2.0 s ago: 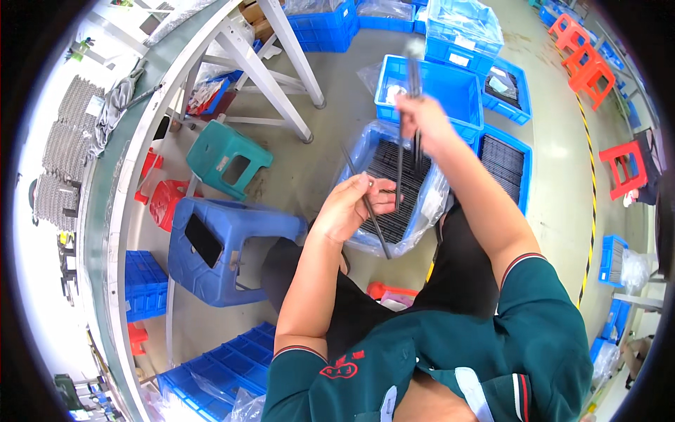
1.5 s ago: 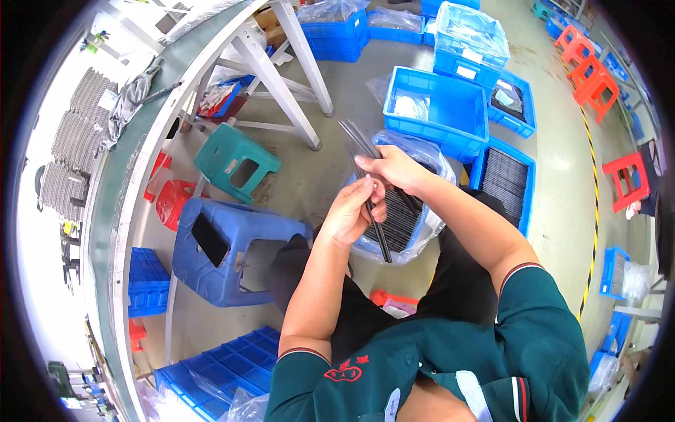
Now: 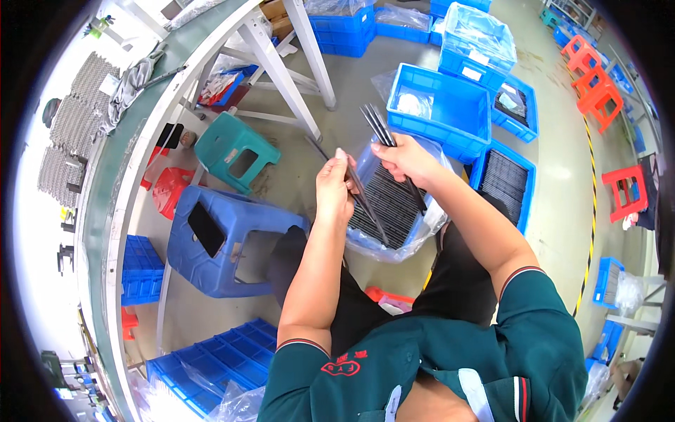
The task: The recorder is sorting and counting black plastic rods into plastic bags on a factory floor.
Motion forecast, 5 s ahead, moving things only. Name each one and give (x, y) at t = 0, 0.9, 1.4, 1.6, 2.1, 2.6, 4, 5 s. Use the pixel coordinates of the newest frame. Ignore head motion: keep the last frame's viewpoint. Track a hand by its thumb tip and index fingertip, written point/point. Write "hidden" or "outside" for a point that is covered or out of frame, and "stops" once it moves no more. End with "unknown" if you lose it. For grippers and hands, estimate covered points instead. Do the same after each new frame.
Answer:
bundle of black plastic rods: (355, 192) (377, 215) (342, 186) (333, 183) (340, 181) (339, 180) (355, 180) (379, 209)
bundle of black plastic rods: (394, 158) (393, 166) (396, 180) (393, 188) (395, 187) (393, 187) (394, 192) (416, 125)
left hand: (339, 150)/(351, 163) (373, 171)/(382, 188) (330, 156)/(343, 164) (317, 153)/(332, 160) (323, 152)/(340, 156) (333, 150)/(344, 155) (351, 154)/(368, 164) (375, 165)/(393, 184)
right hand: (371, 147)/(377, 155) (365, 144)/(375, 157) (366, 166)/(374, 168) (365, 176)/(373, 178) (371, 174)/(376, 180) (366, 172)/(373, 175) (364, 161)/(366, 170) (396, 104)/(404, 117)

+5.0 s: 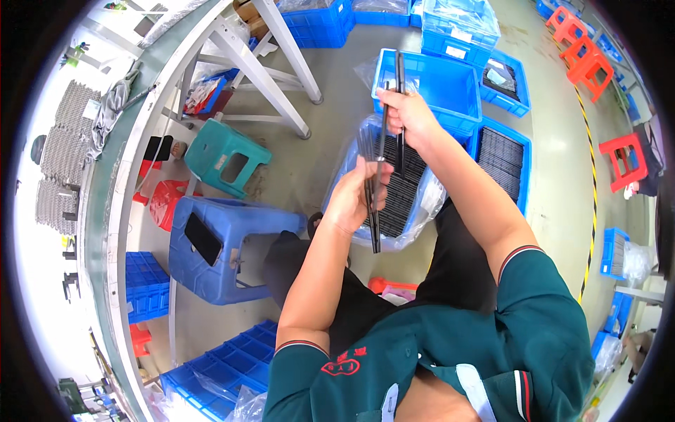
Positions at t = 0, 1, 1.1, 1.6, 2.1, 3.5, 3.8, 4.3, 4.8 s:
bundle of black plastic rods: (371, 200) (372, 200) (373, 201) (359, 195) (377, 206) (319, 182) (323, 178) (340, 182) (368, 208)
bundle of black plastic rods: (401, 111) (393, 123) (394, 124) (379, 146) (392, 120) (383, 175) (381, 179) (376, 170) (386, 133)
left hand: (363, 156)/(384, 174) (364, 160)/(376, 180) (365, 160)/(376, 179) (346, 151)/(370, 165) (374, 163)/(378, 183) (298, 152)/(313, 158) (297, 151)/(315, 153) (329, 150)/(345, 161) (372, 166)/(379, 184)
right hand: (378, 91)/(388, 104) (373, 102)/(384, 113) (374, 103)/(383, 114) (352, 132)/(363, 144) (373, 95)/(378, 108) (354, 160)/(360, 169) (350, 171)/(358, 174) (350, 152)/(358, 155) (363, 107)/(369, 120)

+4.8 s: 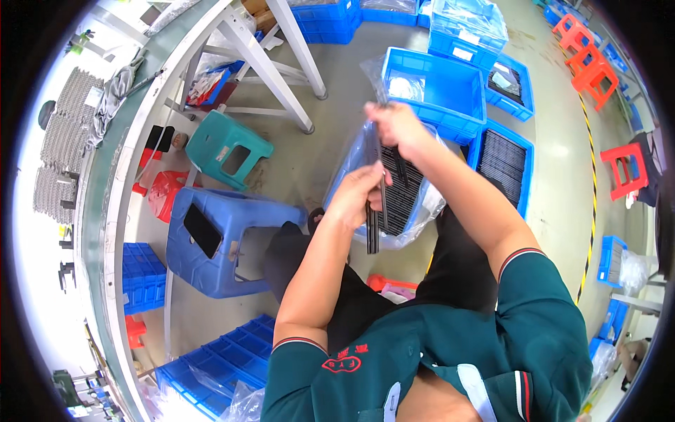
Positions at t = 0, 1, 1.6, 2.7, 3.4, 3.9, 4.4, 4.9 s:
bundle of black plastic rods: (372, 206) (369, 202) (405, 192) (410, 171) (397, 187) (393, 169) (375, 163) (373, 164)
bundle of black plastic rods: (392, 132) (414, 104) (418, 109) (421, 104) (434, 68) (499, 79) (442, 81) (416, 87)
black rod with a metal ring: hidden (390, 128) (412, 134) (413, 129) (408, 120) (436, 131) (400, 135) (390, 136)
left hand: (378, 164)/(385, 182) (362, 160)/(373, 177) (403, 155)/(404, 172) (403, 149)/(404, 168) (379, 151)/(390, 168) (350, 143)/(387, 145) (331, 140)/(365, 135) (334, 137)/(363, 135)
right hand: (371, 105)/(376, 118) (406, 77)/(407, 88) (428, 77)/(422, 84) (420, 76)/(424, 88) (445, 29)/(432, 43) (549, 43)/(542, 70) (481, 37)/(442, 55) (435, 39)/(414, 61)

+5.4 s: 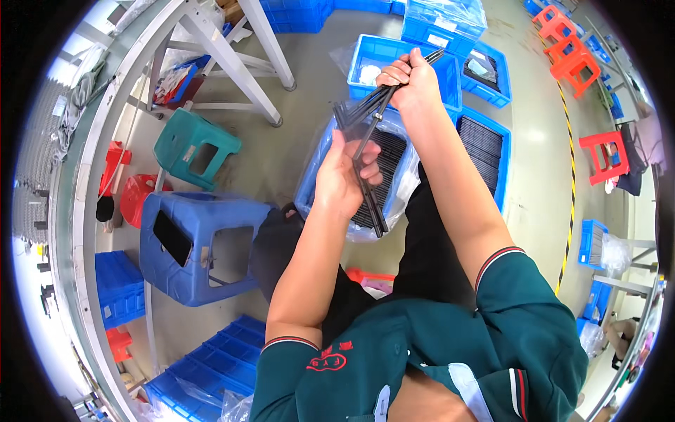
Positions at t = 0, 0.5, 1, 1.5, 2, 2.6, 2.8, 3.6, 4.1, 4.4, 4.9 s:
bundle of black plastic rods: (359, 172) (349, 175) (346, 180) (326, 172) (317, 177) (318, 185) (321, 185) (324, 184) (329, 185) (322, 185) (320, 187)
bundle of black plastic rods: (393, 84) (412, 74) (406, 71) (381, 83) (353, 98) (347, 103) (347, 103) (336, 114) stops
black rod with a metal ring: (376, 119) (386, 114) (378, 120) (354, 114) (339, 120) (337, 124) (336, 124) (334, 134) (340, 128) (333, 127) (331, 127)
left hand: (334, 131)/(372, 150) (352, 157)/(366, 162) (349, 163)/(359, 169) (330, 156)/(337, 161) (325, 161)/(341, 167) (331, 166)/(348, 174) (332, 167)/(349, 172) (334, 168)/(354, 172) (341, 170)/(360, 172) (329, 169)/(350, 169) (326, 171)/(345, 171)
right hand: (420, 49)/(408, 60) (441, 35)/(425, 47) (426, 33)/(411, 47) (384, 57)/(378, 64) (350, 77)/(345, 86) (341, 82)/(337, 93) (338, 83)/(336, 94) (324, 100)/(317, 107) (331, 84)/(319, 94) (329, 89)/(323, 99) (331, 89)/(322, 99)

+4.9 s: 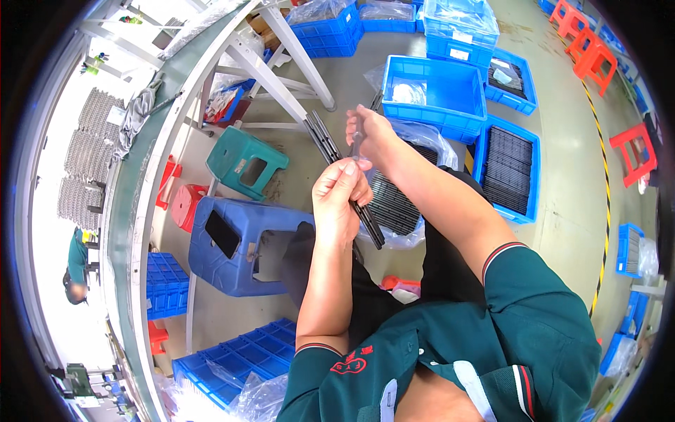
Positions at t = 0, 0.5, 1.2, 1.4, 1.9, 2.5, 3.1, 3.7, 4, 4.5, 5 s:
bundle of black plastic rods: (345, 179) (355, 185) (359, 193) (358, 192) (360, 193) (351, 191) (350, 191) (347, 192) (349, 193) (358, 202) (363, 199)
bundle of black plastic rods: (366, 124) (369, 115) (377, 101) (378, 97) (391, 81) (407, 70) (407, 68) (417, 68) (413, 65) (367, 106) (391, 95)
black rod with a metal ring: (358, 136) (365, 131) (369, 130) (369, 129) (377, 130) (381, 120) (383, 124) (386, 121) (383, 121) (354, 153) (374, 129)
left hand: (349, 166)/(365, 166) (361, 171)/(375, 173) (359, 173)/(376, 173) (358, 175)/(374, 175) (363, 179)/(378, 182) (369, 185)/(373, 182) (368, 190)/(371, 184) (366, 195)/(369, 186) (355, 189)/(371, 188) (339, 168)/(369, 181) (354, 169)/(370, 193)
right hand: (359, 106)/(352, 114) (362, 88)/(349, 95) (373, 72)/(356, 77) (374, 69)/(357, 72) (389, 53)/(367, 56) (404, 45)/(384, 48) (414, 39)/(392, 40) (427, 26)/(399, 27) (413, 25)/(391, 29) (347, 81)/(342, 95) (382, 62)/(375, 74)

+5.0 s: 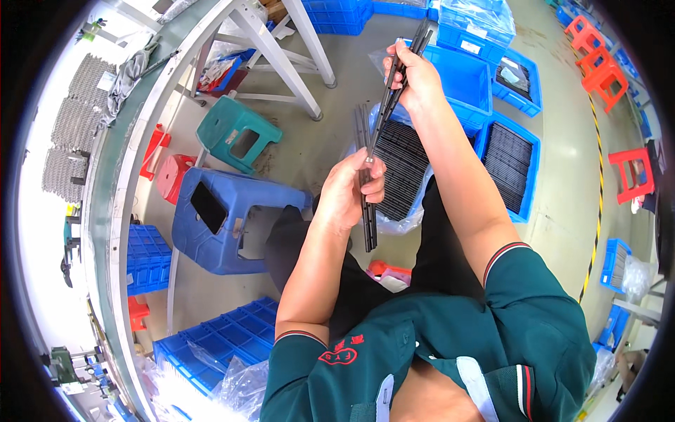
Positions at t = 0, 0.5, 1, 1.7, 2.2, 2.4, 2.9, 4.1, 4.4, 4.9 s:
bundle of black plastic rods: (366, 181) (378, 182) (380, 180) (274, 152) (269, 149) (267, 147) (274, 147) (309, 152) (315, 150) (362, 159)
bundle of black plastic rods: (404, 76) (398, 86) (400, 77) (389, 166) (373, 197) (367, 194) (401, 156) (406, 181) (398, 181) (399, 118)
black rod with a metal ring: (384, 109) (384, 114) (386, 106) (304, 152) (302, 167) (294, 163) (325, 156) (340, 156) (338, 150) hidden
left hand: (359, 149)/(374, 175) (372, 142)/(378, 164) (368, 141)/(380, 163) (246, 138)/(268, 134) (242, 139)/(261, 141) (238, 137)/(257, 135) (244, 126)/(266, 121) (280, 133)/(313, 131) (299, 126)/(320, 132) (361, 132)/(369, 150)
right hand: (400, 41)/(390, 53) (400, 56)/(391, 64) (400, 49)/(393, 59) (365, 165)/(375, 178) (346, 185)/(365, 201) (340, 182)/(359, 197) (380, 162)/(395, 170) (385, 172)/(399, 184) (376, 168)/(392, 183) (371, 107)/(370, 121)

